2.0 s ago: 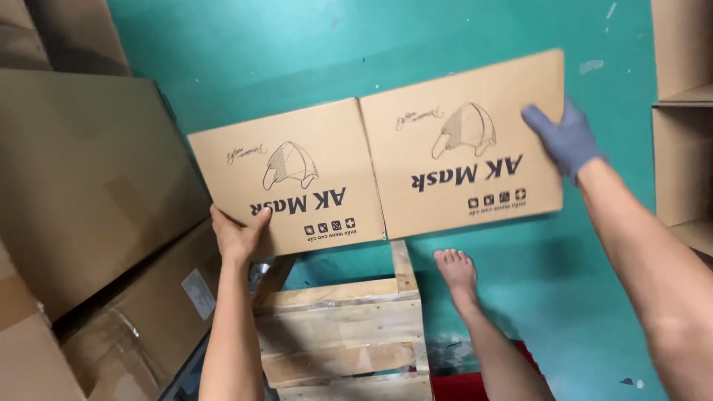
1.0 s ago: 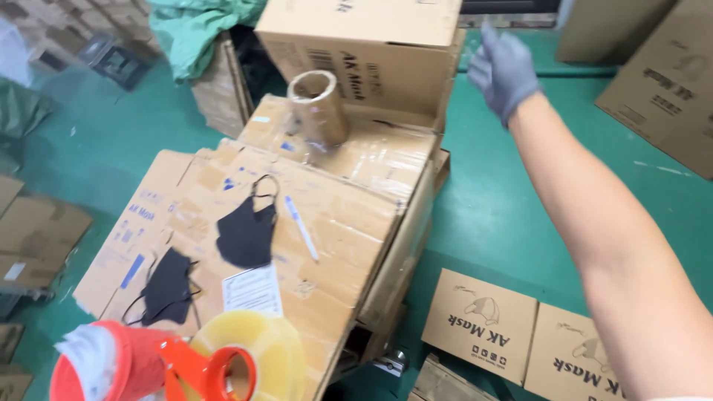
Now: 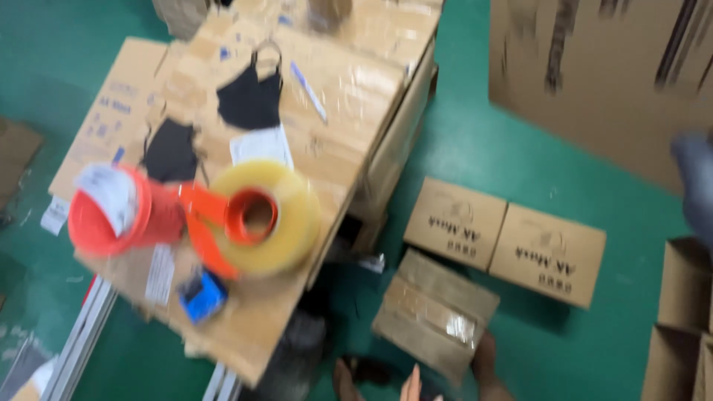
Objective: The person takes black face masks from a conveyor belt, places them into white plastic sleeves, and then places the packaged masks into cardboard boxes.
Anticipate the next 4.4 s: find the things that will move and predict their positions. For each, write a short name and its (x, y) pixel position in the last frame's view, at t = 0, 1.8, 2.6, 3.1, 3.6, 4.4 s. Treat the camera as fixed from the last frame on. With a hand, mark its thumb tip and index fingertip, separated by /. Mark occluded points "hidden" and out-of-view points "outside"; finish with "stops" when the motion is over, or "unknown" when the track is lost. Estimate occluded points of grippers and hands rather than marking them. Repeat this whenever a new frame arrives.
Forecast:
stack of black face masks: hidden (131, 399) outside outside outside outside

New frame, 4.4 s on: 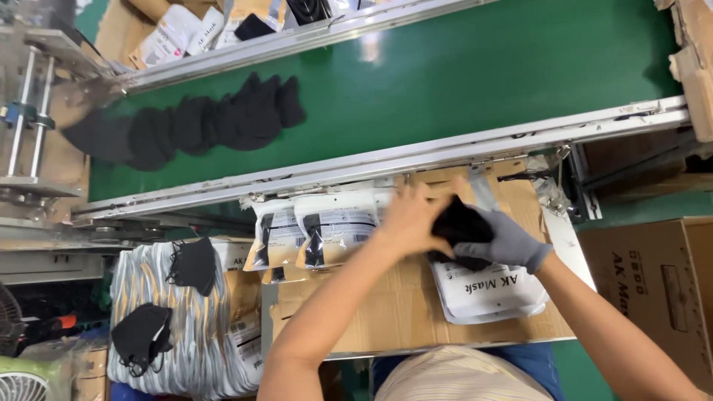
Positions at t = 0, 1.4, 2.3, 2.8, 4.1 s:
stack of black face masks: (462, 232) (525, 265) (430, 303) hidden hidden
white plastic mask sleeve: (490, 284) (460, 234) (465, 332) (495, 299) hidden
bunch of packaged masks: (317, 231) (317, 231) (317, 231) (317, 231) (394, 210)
left hand: (454, 255)/(457, 187) (486, 257)/(487, 250) (522, 329)/(533, 331) (487, 279)/(483, 265) (362, 261)/(341, 209)
right hand: (459, 250)/(455, 217) (513, 268)/(506, 256) (485, 353)/(474, 341) (504, 285)/(496, 274) (472, 258)/(480, 217)

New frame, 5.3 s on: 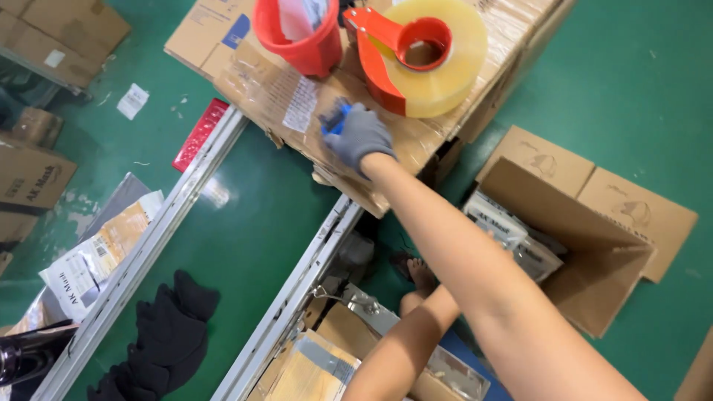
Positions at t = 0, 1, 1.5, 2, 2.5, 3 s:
bunch of packaged masks: (510, 234) (493, 224) hidden hidden hidden hidden
blue hand stamp: (338, 119) (525, 328) (319, 162) hidden hidden hidden
stack of black face masks: hidden hidden outside outside (140, 394) outside
left hand: (514, 271)/(515, 241) (503, 248)/(503, 235) outside outside outside (219, 347)/(196, 339)
right hand: (325, 137)/(355, 118) (526, 324)/(519, 312) (324, 144)/(335, 130) (218, 256)/(215, 234) (244, 240)/(244, 222) (231, 311)/(227, 282)

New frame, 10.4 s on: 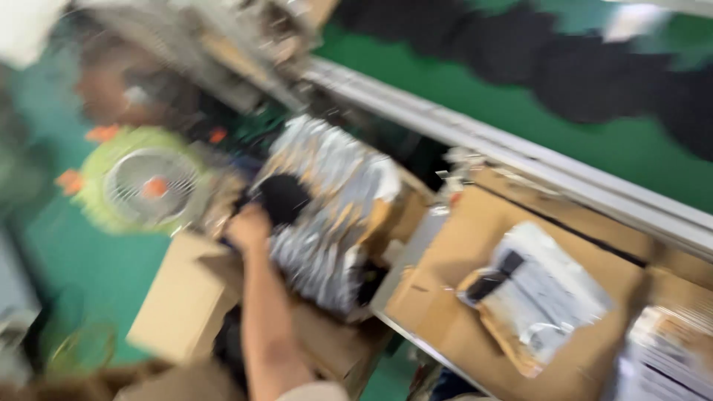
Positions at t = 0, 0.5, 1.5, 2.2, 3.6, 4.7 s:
single black face mask: (247, 212) (480, 11) hidden hidden hidden hidden
stack of black face masks: (613, 78) (613, 78) (685, 139) (676, 348) outside (530, 378)
white plastic mask sleeve: (668, 356) (668, 356) (668, 356) (668, 356) (660, 338) outside
left hand: (249, 210)/(247, 220) (461, 66)/(455, 39) (602, 112)/(606, 88) (683, 397)/outside outside outside

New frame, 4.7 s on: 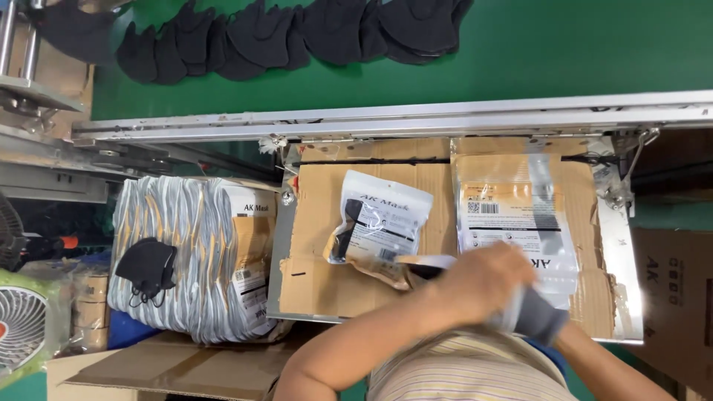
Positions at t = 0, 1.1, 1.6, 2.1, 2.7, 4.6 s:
white plastic mask sleeve: (379, 226) (362, 185) (329, 203) stops
white plastic mask sleeve: (468, 284) (401, 217) (392, 199) stops
bundle of empty plastic sleeves: hidden hidden (232, 239) (241, 228) (135, 188) (507, 219)
thin stack of plastic sleeves: (515, 223) (515, 223) (515, 223) (520, 246) (495, 240) (570, 250)
left hand: (515, 282)/(525, 282) (355, 201)/(340, 192) (236, 254)/(236, 250) (247, 244)/(241, 245) (107, 224)/(96, 210) (364, 73)/(349, 27)
right hand: (492, 305)/(489, 287) (404, 270)/(391, 225) (480, 228)/(488, 200) (517, 227)/(548, 206) (532, 226)/(526, 214) (623, 2)/outside

